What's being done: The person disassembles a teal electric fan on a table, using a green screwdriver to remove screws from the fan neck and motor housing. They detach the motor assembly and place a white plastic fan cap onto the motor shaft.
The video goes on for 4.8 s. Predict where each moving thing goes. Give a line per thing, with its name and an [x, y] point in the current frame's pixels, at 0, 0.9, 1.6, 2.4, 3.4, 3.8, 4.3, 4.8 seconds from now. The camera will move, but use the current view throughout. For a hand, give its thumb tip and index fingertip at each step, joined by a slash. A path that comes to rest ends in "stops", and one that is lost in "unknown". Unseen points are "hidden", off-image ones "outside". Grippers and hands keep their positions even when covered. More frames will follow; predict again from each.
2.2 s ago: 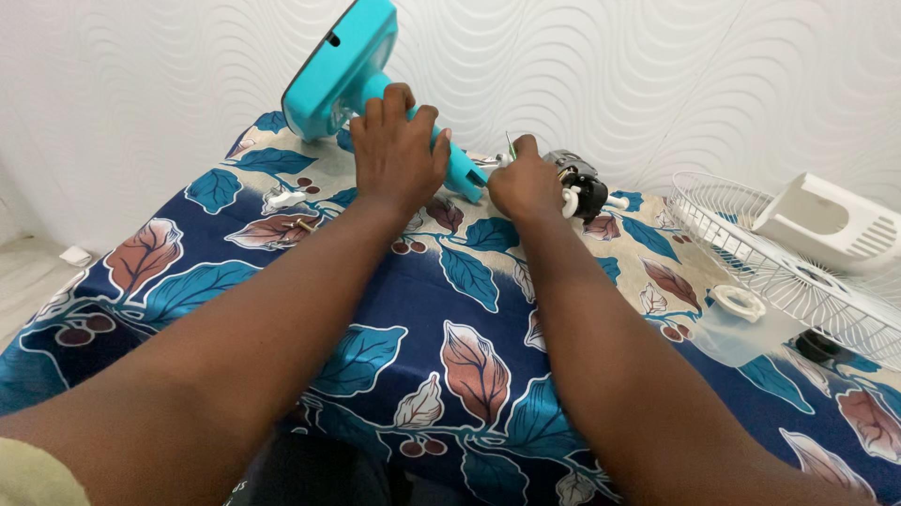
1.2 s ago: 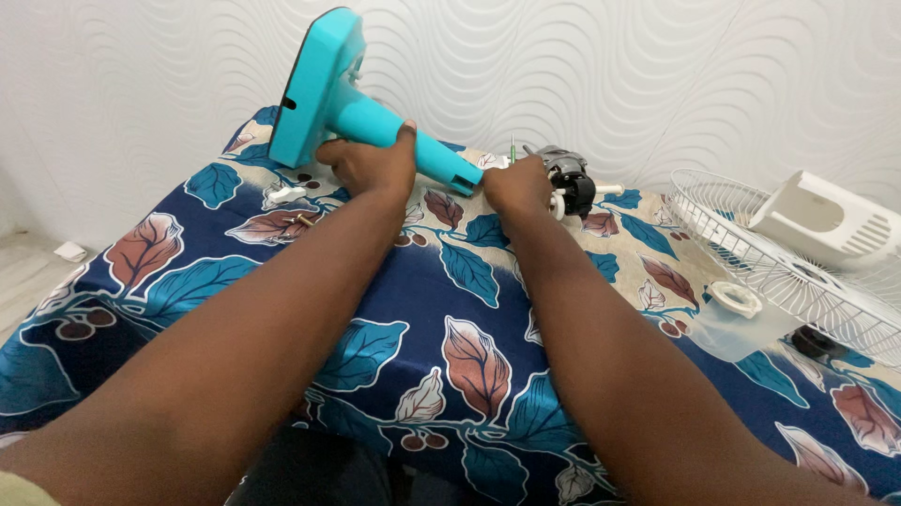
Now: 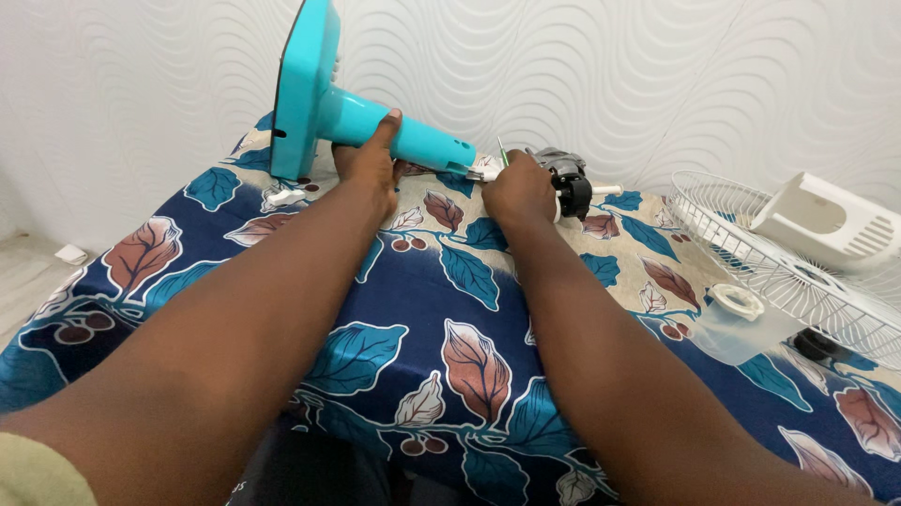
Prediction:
teal fan base with neck: [328, 108] [321, 101] [324, 99] [335, 92] [324, 89] [316, 90] stops
fan motor assembly with white bracket: [565, 181] [565, 175] [565, 173] [583, 179] [581, 177] [574, 175] stops
green screwdriver: [504, 156] [504, 150] [513, 147] [538, 143] [538, 145] [526, 145] [514, 144] [523, 142]
left hand: [398, 116]/[364, 120] [390, 104]/[345, 108] [394, 105]/[353, 107] [402, 98]/[367, 98] [394, 98]/[365, 94] [388, 96]/[357, 96] [386, 90]/[364, 99] [387, 81]/[357, 94]
right hand: [490, 183]/[504, 163] [494, 181]/[513, 157] [504, 167]/[512, 160] [518, 155]/[529, 154] [515, 157]/[524, 160] [510, 158]/[520, 153] [498, 158]/[517, 148] [504, 154]/[517, 146]

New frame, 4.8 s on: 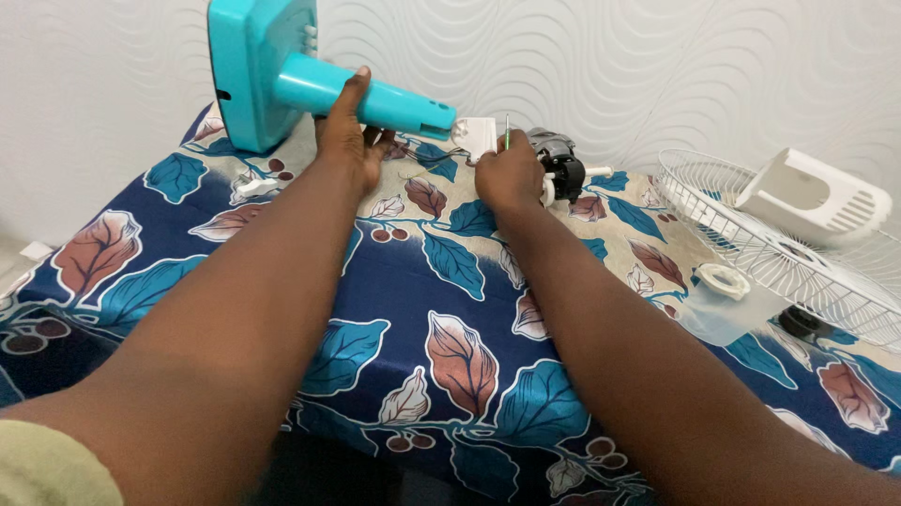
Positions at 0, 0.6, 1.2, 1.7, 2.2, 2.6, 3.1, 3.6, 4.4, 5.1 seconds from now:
teal fan base with neck: [293, 80] [313, 69] [305, 62] [317, 49] [314, 52] [325, 57] [325, 73] [327, 70] [330, 76] [333, 77]
green screwdriver: [507, 138] [531, 136] [524, 137] [526, 138] [525, 137] [524, 141] [526, 140] stops
left hand: [366, 77]/[336, 90] [391, 78]/[375, 78] [392, 80]/[375, 70] [409, 76]/[378, 65] [405, 71]/[371, 64] [420, 77]/[387, 73] [413, 90]/[392, 87] [414, 87]/[396, 86] [414, 92]/[401, 96] [414, 92]/[401, 100]
right hand: [488, 149]/[501, 142] [502, 126]/[506, 125] [488, 132]/[497, 133] [489, 136]/[499, 139] [488, 135]/[495, 129] [489, 125]/[498, 127] [478, 146]/[504, 131] stops

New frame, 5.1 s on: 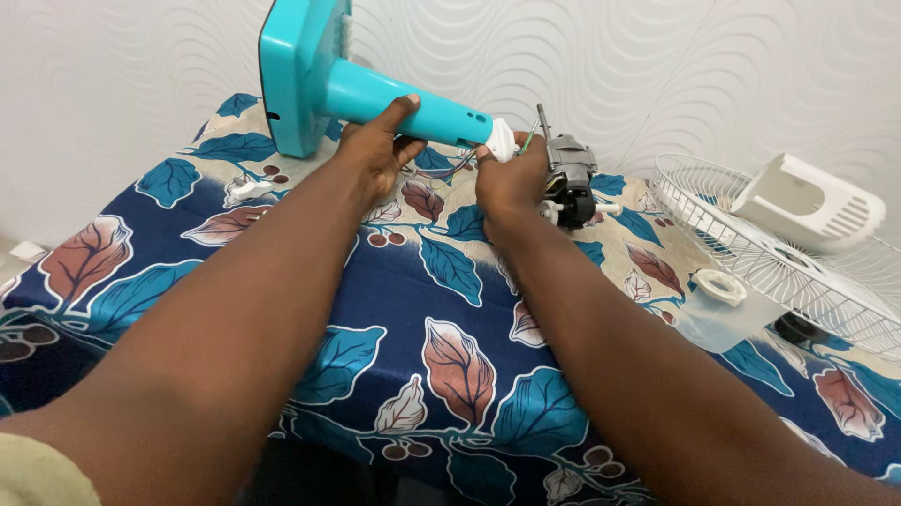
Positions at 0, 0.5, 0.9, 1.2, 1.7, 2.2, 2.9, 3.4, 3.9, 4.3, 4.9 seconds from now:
green screwdriver: [527, 142] [515, 145] [505, 141] [504, 129] [476, 177] [448, 225] stops
long metal screw: [269, 221] [269, 221] [269, 221] [269, 221] [269, 221] [269, 221] [274, 216] [301, 116] [490, 103] [473, 120] [467, 117]
left hand: [412, 100]/[400, 107] [410, 106]/[399, 120] [409, 108]/[396, 129] [411, 111]/[399, 130] [406, 113]/[369, 133] [424, 135]/[396, 120] [418, 166]/[410, 133] [400, 171]/[393, 133] [413, 101]/[417, 127] [413, 112]/[411, 149] [460, 117]/[455, 119]
right hand: [479, 149]/[512, 138] [472, 160]/[508, 151] [482, 159]/[516, 145] [479, 136]/[522, 133] [424, 206]/[443, 203] [402, 145]/[413, 141] [297, 229]/[285, 217] [313, 137]/[316, 120] [472, 107]/[479, 91] [475, 109]/[479, 111] [473, 105]/[470, 116]

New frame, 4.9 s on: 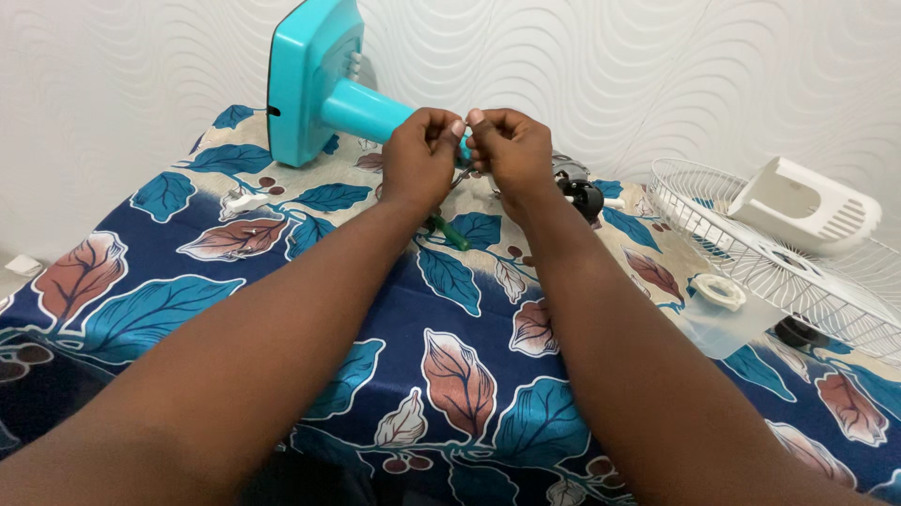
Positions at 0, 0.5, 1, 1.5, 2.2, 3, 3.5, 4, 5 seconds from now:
left hand: [459, 125]/[454, 126] [455, 124]/[454, 128] [454, 125]/[456, 129] [453, 124]/[452, 130] [434, 104]/[446, 149] [452, 123]/[451, 131] [451, 121]/[452, 129] [434, 112]/[444, 157] [427, 107]/[446, 148]
right hand: [472, 113]/[469, 124] [472, 131]/[469, 105] [479, 116]/[474, 115] [468, 124]/[464, 120] [465, 122]/[461, 117] [464, 123]/[463, 113] [473, 114]/[463, 131] [467, 132]/[468, 111] [479, 128]/[483, 108]

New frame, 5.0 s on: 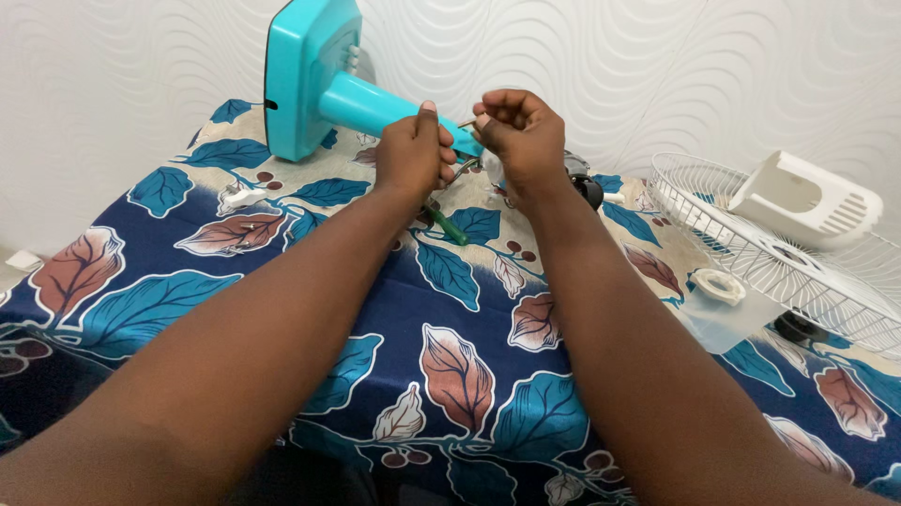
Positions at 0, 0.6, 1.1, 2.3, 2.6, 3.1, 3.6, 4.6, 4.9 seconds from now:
green screwdriver: [448, 226] [448, 226] [448, 226] [448, 226] [448, 226] [448, 226] [448, 226] [518, 84] [520, 86]
left hand: [430, 100]/[449, 142] [434, 162]/[423, 161] [438, 161]/[439, 162] [462, 150]/[467, 158] [454, 126]/[462, 148] [459, 109]/[460, 143] [459, 114]/[458, 146] [472, 119]/[474, 148] [472, 123]/[477, 151]
right hand: [482, 121]/[486, 102] [491, 125]/[491, 109] [483, 126]/[484, 114] [488, 136]/[485, 128] [489, 136]/[487, 127] [488, 136]/[485, 126] [495, 123]/[497, 124] [521, 70]/[519, 65] [524, 75]/[522, 65]

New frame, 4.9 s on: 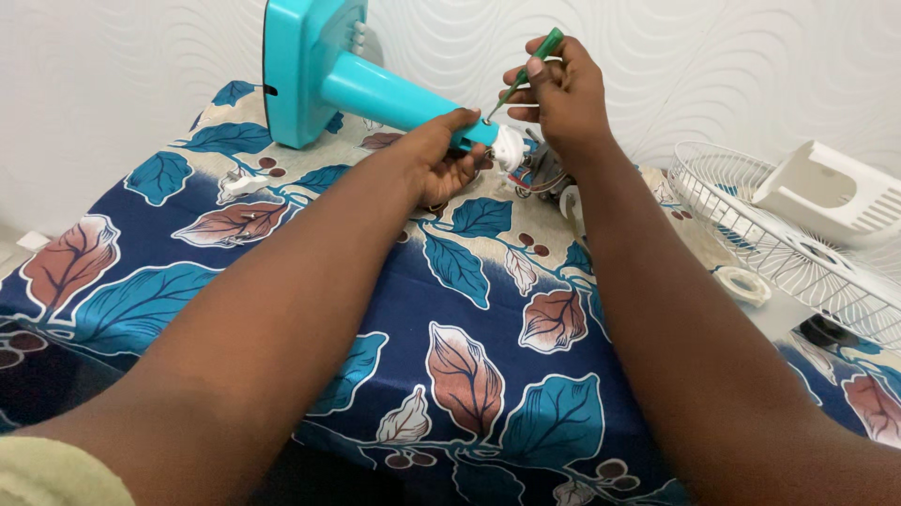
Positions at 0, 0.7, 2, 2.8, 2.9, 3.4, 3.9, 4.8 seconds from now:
right hand: [533, 59]/[530, 49] [507, 59]/[525, 2] [514, 58]/[526, 6] [512, 61]/[528, 8] [509, 68]/[529, 14] [507, 60]/[525, 15] [514, 61]/[536, 4] [515, 69]/outside

